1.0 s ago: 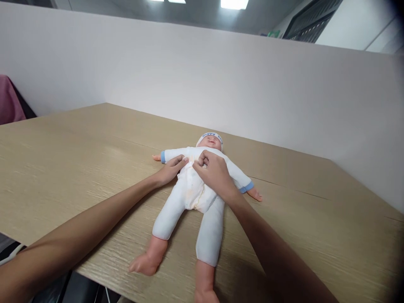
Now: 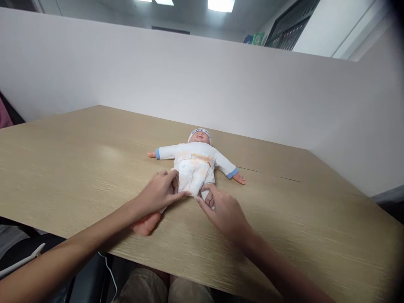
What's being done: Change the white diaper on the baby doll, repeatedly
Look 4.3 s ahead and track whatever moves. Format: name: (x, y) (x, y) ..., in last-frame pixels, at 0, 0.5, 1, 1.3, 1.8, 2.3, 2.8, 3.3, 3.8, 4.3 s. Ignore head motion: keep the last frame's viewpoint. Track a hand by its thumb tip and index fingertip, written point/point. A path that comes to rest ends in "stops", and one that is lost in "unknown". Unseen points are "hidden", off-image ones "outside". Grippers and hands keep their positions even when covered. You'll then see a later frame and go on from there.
left hand: (188, 191)/(177, 188) (188, 188)/(182, 191) (186, 189)/(178, 180) (187, 190)/(179, 181) (188, 191)/(185, 187) (188, 184)/(190, 179) (189, 178)/(191, 184) (186, 201)/(187, 177) (182, 192)/(190, 179) (180, 178)/(184, 178)
right hand: (199, 197)/(201, 196) (197, 196)/(198, 197) (198, 193)/(206, 186) (201, 193)/(205, 191) (195, 195)/(203, 201) (196, 190)/(199, 194) (197, 185)/(195, 187) (195, 196)/(205, 199) (197, 192)/(200, 192) (201, 189)/(205, 192)

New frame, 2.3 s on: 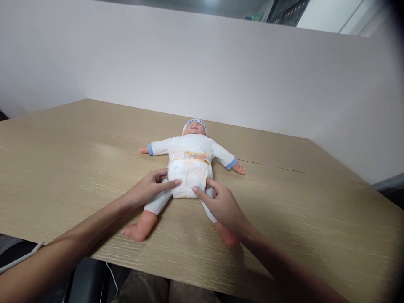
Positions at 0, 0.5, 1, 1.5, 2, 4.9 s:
baby doll in white outfit: (190, 163) (190, 163) (190, 163) (190, 163) (190, 163) outside
white diaper: (189, 175) (189, 175) (188, 176) (188, 176) (189, 175) outside
left hand: (184, 182)/(186, 176) (185, 174)/(188, 180) (183, 199)/(184, 172) (178, 190)/(186, 175) (175, 175)/(180, 174) outside
right hand: (193, 187)/(196, 191) (194, 182)/(192, 184) (192, 193)/(203, 196) (194, 189)/(198, 189) (199, 185)/(203, 188) outside

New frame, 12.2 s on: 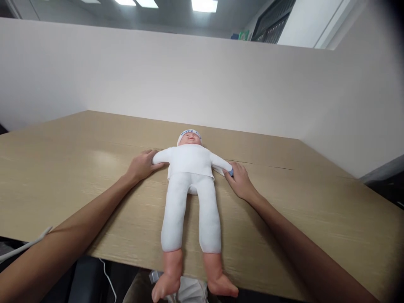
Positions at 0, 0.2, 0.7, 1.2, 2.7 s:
baby doll in white outfit: (191, 175) (192, 167) (191, 162) (190, 162) (188, 160)
left hand: (166, 162)/(160, 155) (168, 156)/(161, 153) (176, 151)/(176, 141) (175, 151)/(174, 140) outside
right hand: (225, 169)/(224, 164) (222, 163)/(222, 159) (209, 157)/(212, 146) (210, 156)/(212, 151) outside

